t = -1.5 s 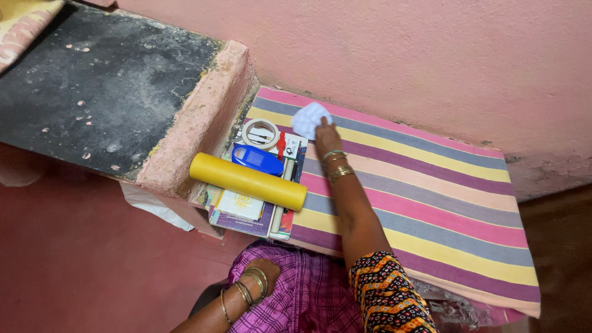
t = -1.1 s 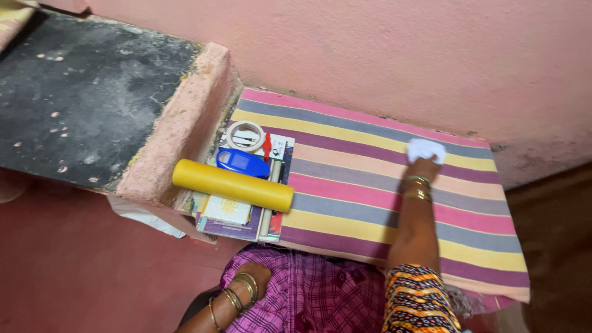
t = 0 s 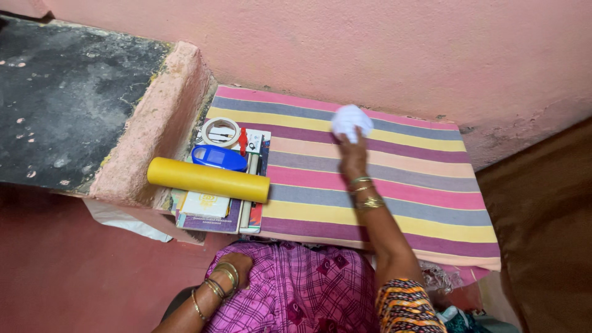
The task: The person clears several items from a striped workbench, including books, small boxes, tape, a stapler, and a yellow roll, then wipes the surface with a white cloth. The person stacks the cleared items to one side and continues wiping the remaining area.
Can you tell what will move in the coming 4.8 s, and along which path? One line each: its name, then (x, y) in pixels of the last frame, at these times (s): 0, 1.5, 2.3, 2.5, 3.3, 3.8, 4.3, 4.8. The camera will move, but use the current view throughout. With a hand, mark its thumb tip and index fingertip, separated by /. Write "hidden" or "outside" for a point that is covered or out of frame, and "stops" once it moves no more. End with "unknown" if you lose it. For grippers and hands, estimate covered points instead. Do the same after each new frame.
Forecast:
white cloth: (352, 123) (452, 242) (331, 211) (330, 205) (331, 195) (329, 189) (338, 169) (287, 178)
right hand: (346, 146)/(341, 135) (407, 236)/(410, 241) (331, 220)/(338, 199) (312, 239)/(320, 213) (339, 200)/(340, 194) (333, 207)/(335, 197) (343, 178)/(346, 162) (293, 198)/(278, 189)

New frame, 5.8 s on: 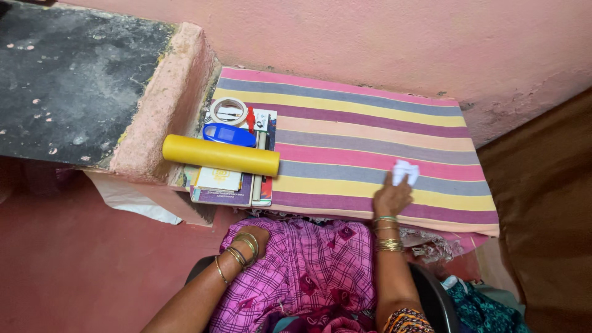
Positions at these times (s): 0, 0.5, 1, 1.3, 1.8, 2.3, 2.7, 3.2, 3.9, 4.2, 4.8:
white cloth: (405, 173) (318, 176) (416, 153) (397, 126) (294, 93) (437, 140) (498, 211) (383, 246) (381, 162) (374, 146) (288, 173)
right hand: (387, 179)/(400, 175) (326, 197)/(318, 189) (406, 168)/(410, 161) (378, 137)/(380, 131) (293, 114)/(291, 109) (417, 153)/(424, 152) (467, 208)/(479, 214) (376, 230)/(371, 228) (376, 176)/(389, 160) (372, 161)/(374, 142) (304, 182)/(285, 177)

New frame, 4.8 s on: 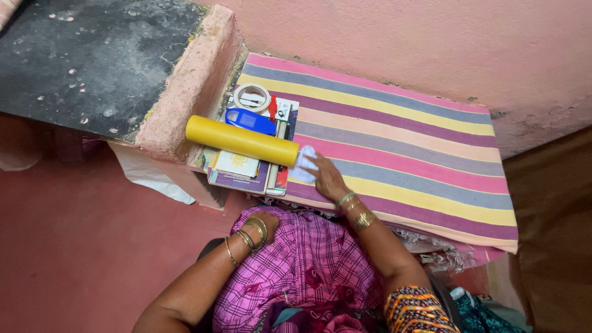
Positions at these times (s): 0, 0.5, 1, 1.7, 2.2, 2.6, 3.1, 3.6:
white cloth: (305, 164) (367, 203) (465, 197) (359, 154) (499, 203) (501, 204) (498, 216) (498, 216)
right hand: (319, 174)/(301, 167) (380, 213)/(364, 200) (449, 206)/(468, 193) (356, 165)/(355, 159) (484, 207)/(494, 200) (478, 197)/(492, 196) (428, 168)/(439, 162) (299, 162)/(302, 138)

